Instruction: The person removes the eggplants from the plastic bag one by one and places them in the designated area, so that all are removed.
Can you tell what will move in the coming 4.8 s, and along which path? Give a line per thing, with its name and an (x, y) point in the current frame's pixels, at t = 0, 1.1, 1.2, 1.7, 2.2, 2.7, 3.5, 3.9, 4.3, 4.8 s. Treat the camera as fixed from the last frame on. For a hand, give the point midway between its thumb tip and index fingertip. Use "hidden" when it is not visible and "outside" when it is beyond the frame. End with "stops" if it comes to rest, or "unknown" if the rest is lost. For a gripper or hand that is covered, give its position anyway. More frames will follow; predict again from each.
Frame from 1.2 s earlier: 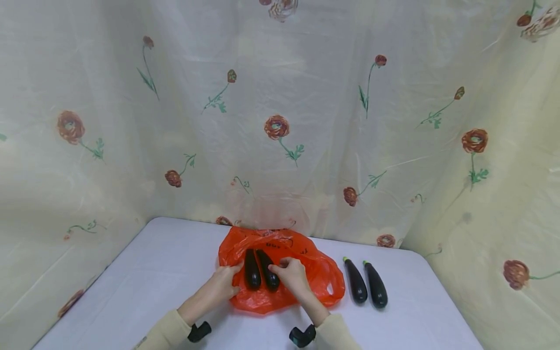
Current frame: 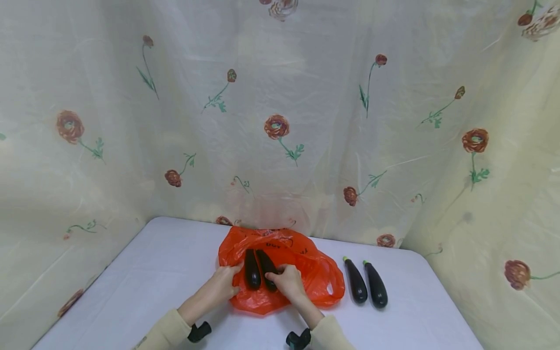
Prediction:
dark purple eggplant: (267, 270) (267, 270) (268, 270) (270, 271) (273, 272) (278, 276) (296, 281) (309, 277) (333, 273) (362, 264)
right hand: (276, 266) (277, 267) (277, 267) (280, 268) (284, 270) (291, 272) (308, 279) (322, 276) (344, 273) (370, 267)

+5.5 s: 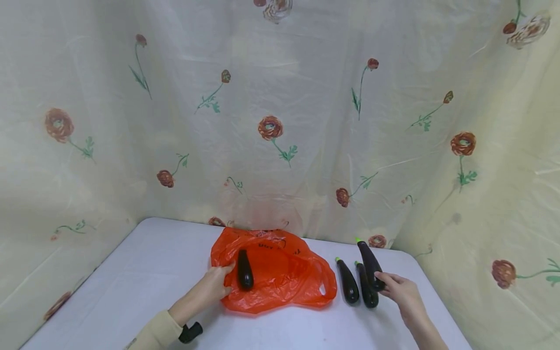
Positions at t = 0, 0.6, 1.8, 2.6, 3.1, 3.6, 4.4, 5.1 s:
dark purple eggplant: (372, 266) (383, 274) (384, 287) stops
right hand: (377, 267) (389, 275) (390, 285) (391, 285) (394, 277) (382, 268) (345, 256) (316, 260)

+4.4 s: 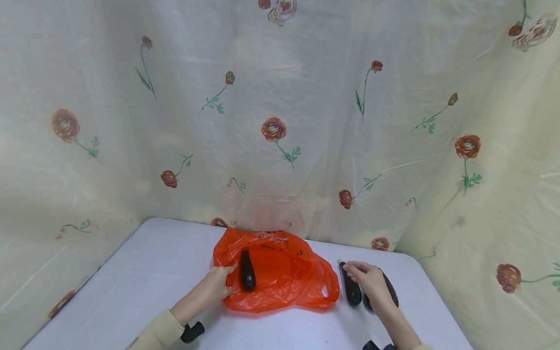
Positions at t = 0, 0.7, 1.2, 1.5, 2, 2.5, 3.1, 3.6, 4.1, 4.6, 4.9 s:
right hand: (348, 258) (318, 261) (299, 266) (289, 268) (279, 268) (268, 269) (261, 272) (257, 270) stops

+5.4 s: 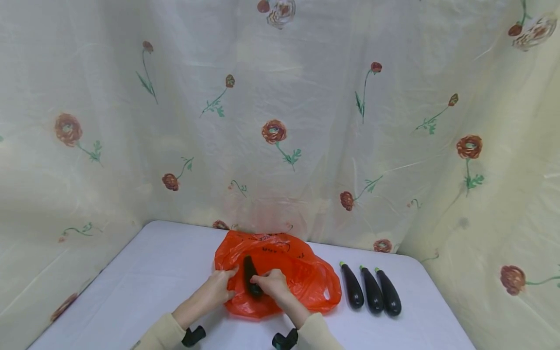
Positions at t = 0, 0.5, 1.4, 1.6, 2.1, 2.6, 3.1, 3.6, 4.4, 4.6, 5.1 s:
dark purple eggplant: (252, 277) (257, 280) (263, 285) (266, 286) (277, 287) (296, 290) (317, 287) (348, 284) (394, 284) (401, 285) (410, 293)
right hand: (262, 275) (267, 278) (275, 283) (278, 285) (289, 285) (309, 289) (330, 286) (357, 283) (398, 283) (405, 285) (414, 290)

